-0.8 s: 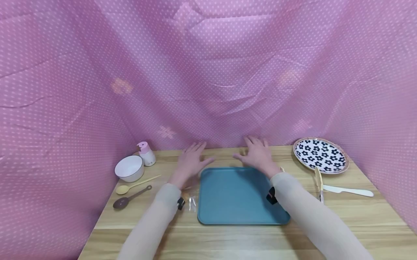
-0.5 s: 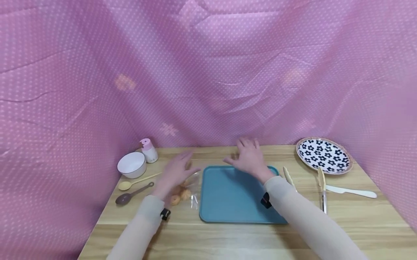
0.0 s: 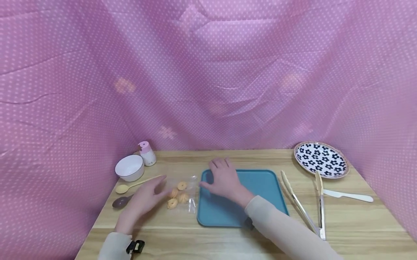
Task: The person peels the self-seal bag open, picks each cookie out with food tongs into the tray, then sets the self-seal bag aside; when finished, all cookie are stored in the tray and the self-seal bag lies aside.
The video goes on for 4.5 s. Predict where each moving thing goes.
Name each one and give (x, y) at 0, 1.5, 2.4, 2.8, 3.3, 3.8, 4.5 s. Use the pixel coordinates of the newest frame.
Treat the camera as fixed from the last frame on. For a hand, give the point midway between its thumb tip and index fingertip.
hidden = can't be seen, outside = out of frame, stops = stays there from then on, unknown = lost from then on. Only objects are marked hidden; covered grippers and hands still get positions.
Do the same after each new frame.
left hand: (166, 182) (164, 193) stops
right hand: (202, 172) (185, 208) (186, 207) (189, 203) (189, 199) (185, 201) (190, 196)

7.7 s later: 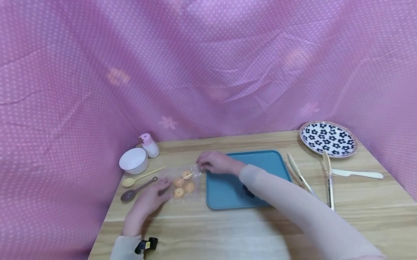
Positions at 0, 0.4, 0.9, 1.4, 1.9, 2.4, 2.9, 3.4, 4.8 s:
right hand: (196, 168) (192, 169) (191, 173) (191, 174) (193, 179) (194, 180) (195, 179) (199, 175) (193, 170)

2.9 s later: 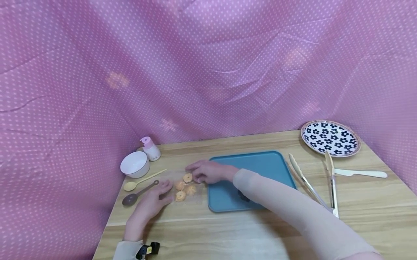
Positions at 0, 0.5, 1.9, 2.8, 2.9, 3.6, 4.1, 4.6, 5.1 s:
right hand: (196, 182) (200, 177) (194, 172) (204, 171) (204, 171) (211, 170) (229, 164) (276, 151) (316, 182)

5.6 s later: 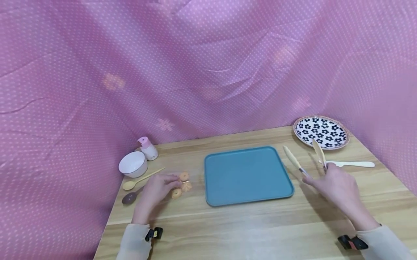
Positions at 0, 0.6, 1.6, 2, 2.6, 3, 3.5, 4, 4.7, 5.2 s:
metal food tongs with cream tips: (316, 173) (252, 162) (213, 169) (210, 170) (210, 170) (216, 168) (216, 169) (214, 172) (242, 156) (250, 157)
small round golden cookie: (186, 186) (186, 186) (186, 186) (186, 186) (186, 186) (188, 181) (189, 183) (190, 183) (213, 163) (222, 161)
right hand: (306, 177) (244, 162) (208, 173) (204, 173) (205, 174) (210, 171) (211, 173) (210, 176) (234, 159) (241, 157)

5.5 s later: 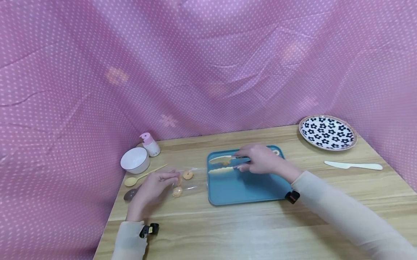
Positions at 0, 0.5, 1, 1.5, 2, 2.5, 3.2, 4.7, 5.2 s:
metal food tongs with cream tips: (243, 160) (224, 168) (219, 172) (214, 175) (216, 173) (248, 159) (275, 162) (205, 169) (202, 170)
small round golden cookie: (188, 175) (188, 175) (188, 175) (188, 175) (186, 174) (216, 156) (241, 159) stops
right hand: (233, 162) (217, 170) (211, 174) (206, 177) (207, 175) (239, 160) (265, 161) (197, 172) (194, 171)

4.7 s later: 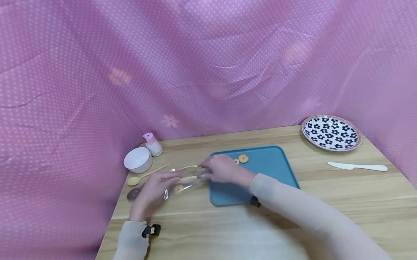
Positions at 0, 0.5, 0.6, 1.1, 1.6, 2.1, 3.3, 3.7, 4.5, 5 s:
metal food tongs with cream tips: (207, 170) (203, 170) (203, 170) (203, 169) (204, 170) (210, 169) (278, 174) (253, 170) (208, 176) (202, 179)
right hand: (198, 173) (195, 171) (196, 170) (196, 169) (197, 171) (202, 170) (269, 174) (244, 170) (202, 177) (195, 181)

